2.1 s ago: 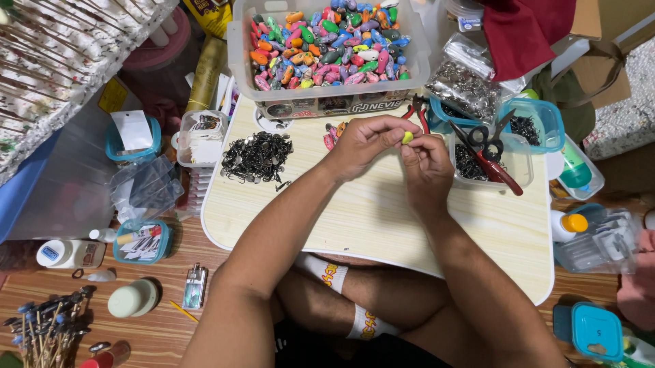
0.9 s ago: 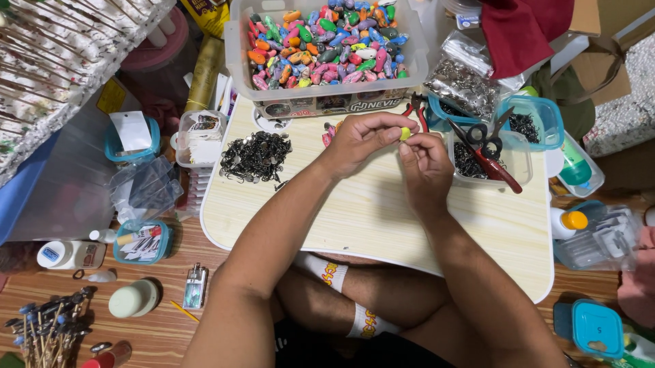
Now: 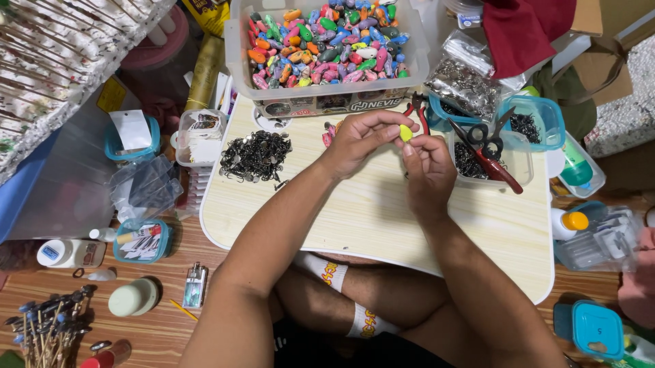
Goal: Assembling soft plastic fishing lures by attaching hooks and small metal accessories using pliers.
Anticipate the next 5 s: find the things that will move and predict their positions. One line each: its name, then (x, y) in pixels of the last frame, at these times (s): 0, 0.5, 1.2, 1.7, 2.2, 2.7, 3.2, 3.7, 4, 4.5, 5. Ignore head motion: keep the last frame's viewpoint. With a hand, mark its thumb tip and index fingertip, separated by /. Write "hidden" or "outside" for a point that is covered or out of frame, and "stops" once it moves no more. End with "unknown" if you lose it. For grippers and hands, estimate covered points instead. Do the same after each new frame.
yellow soft plastic lure: (405, 133) (405, 133) (402, 137) (399, 129) (401, 132) (400, 131) (396, 126) (402, 133) (405, 146) (398, 146) (398, 144)
left hand: (394, 131)/(408, 125) (393, 130)/(407, 126) (391, 131)/(401, 127) (391, 125)/(402, 116) (401, 144)/(402, 122) (401, 143)/(393, 119) (402, 139)/(388, 115) (408, 140)/(404, 115) (413, 152)/(414, 138) (402, 155)/(406, 136) (403, 153)/(404, 139)
right hand: (407, 150)/(410, 143) (408, 149)/(411, 143) (407, 152)/(409, 143) (400, 150)/(399, 141) (395, 153)/(396, 146) (394, 152)/(395, 146) (390, 153)/(391, 147) (411, 145)/(411, 137) (426, 140)/(430, 135) (413, 152)/(415, 132) (413, 148)/(418, 129)

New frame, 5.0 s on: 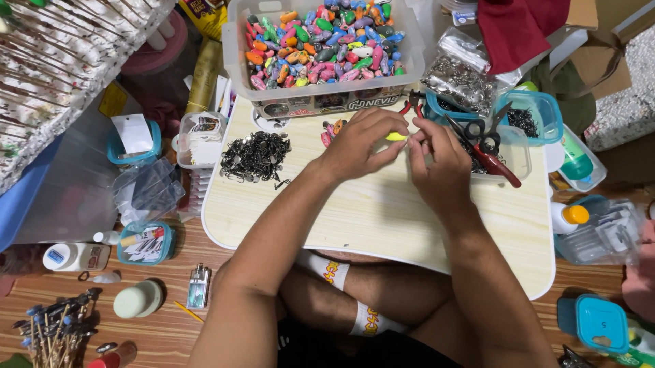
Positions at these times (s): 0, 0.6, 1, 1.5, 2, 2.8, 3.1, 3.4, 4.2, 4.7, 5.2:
yellow soft plastic lure: (396, 137) (393, 138) (390, 139) (384, 139) (379, 144) (387, 136) (405, 127) (408, 128) (408, 131) stops
left hand: (401, 146)/(403, 131) (403, 145)/(398, 131) (398, 148)/(401, 138) (389, 152)/(393, 140) (381, 156)/(386, 146) (388, 147)/(392, 135) (394, 133)/(396, 110) (392, 120)/(393, 119) (393, 129)/(394, 121) stops
right hand: (412, 140)/(416, 121) (416, 138)/(417, 133) (409, 150)/(412, 148) (409, 154)/(409, 151) (399, 160)/(396, 159) (403, 148)/(405, 129) (416, 136)/(417, 127) (414, 138)/(417, 130) (409, 140)/(415, 127) (411, 141)/(414, 127) (403, 144)/(411, 129)

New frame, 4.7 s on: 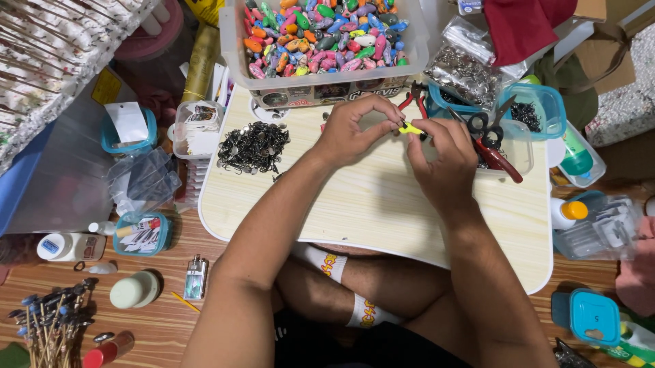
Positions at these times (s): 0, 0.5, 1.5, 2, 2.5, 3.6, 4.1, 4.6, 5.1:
left hand: (393, 125)/(395, 119) (397, 128)/(393, 119) (401, 135)/(399, 128) (399, 133)/(396, 124) (395, 125)/(397, 122) (398, 131)/(400, 129) (403, 135)/(408, 122) (406, 138)/(408, 130) (408, 135)/(406, 127)
right hand: (412, 137)/(416, 123) (405, 139)/(412, 125) (409, 136)/(414, 124) (410, 139)/(416, 124) (419, 136)/(425, 128) (435, 128)/(440, 128) (418, 134)/(419, 124) (420, 134)/(423, 130) (422, 129)/(424, 129)

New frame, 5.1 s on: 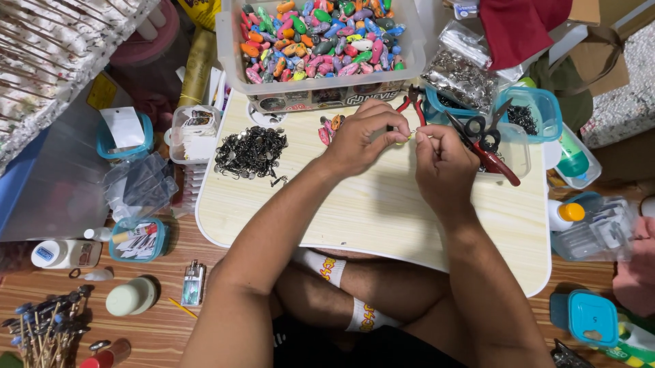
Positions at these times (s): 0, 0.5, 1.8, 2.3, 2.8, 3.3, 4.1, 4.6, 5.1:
yellow soft plastic lure: (406, 138) (402, 143) (405, 140) (387, 111) (395, 128) (403, 144) (398, 138) stops
left hand: (406, 139)/(404, 132) (406, 140)/(406, 133) (402, 139)/(386, 130) (382, 108)/(366, 106) (392, 125)/(381, 121) (401, 134)/(407, 130) (400, 126)/(401, 130) stops
right hand: (420, 133)/(422, 133) (420, 132)/(422, 131) (424, 132)/(416, 121) (386, 156)/(389, 143) (406, 141)/(405, 139) (417, 138)/(411, 138) (406, 146)/(408, 138) (407, 144)/(409, 131) (408, 143)/(409, 132)

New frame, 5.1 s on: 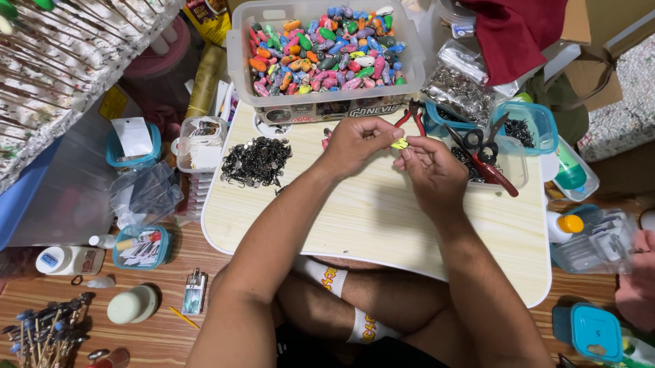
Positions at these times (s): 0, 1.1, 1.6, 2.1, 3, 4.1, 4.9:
left hand: (398, 135)/(400, 137) (397, 146)/(407, 136) (398, 147)/(408, 137) (400, 150)/(408, 135) (397, 149)/(405, 137) (398, 147)/(405, 119) (403, 147)/(404, 126)

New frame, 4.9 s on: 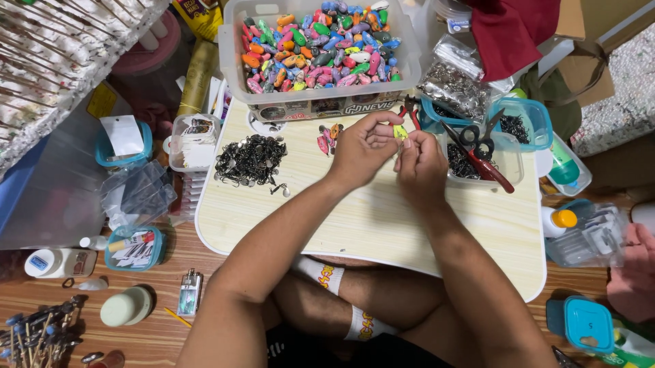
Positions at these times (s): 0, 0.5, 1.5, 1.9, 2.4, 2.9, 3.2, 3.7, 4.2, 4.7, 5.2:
yellow soft plastic lure: (400, 133) (408, 129) (402, 135) (401, 137) (398, 135) (400, 136) (400, 135) (399, 136) (402, 135) (399, 133) (381, 117)
left hand: (399, 142)/(400, 122) (403, 140)/(405, 120) (395, 140)/(402, 131) (395, 144)/(403, 132) (394, 139)/(401, 128) (395, 142)/(403, 128) (396, 143)/(404, 127) (395, 143)/(404, 126) (393, 136)/(403, 123) (392, 134)/(400, 121) (388, 133)/(387, 106)
right hand: (408, 140)/(408, 140) (421, 134)/(417, 135) (408, 145)/(411, 132) (409, 147)/(413, 135) (408, 147)/(412, 136) (408, 146)/(410, 133) (408, 147)/(411, 134) (406, 149)/(410, 136) (399, 149)/(412, 141) (400, 148)/(412, 140) (377, 166)/(386, 137)

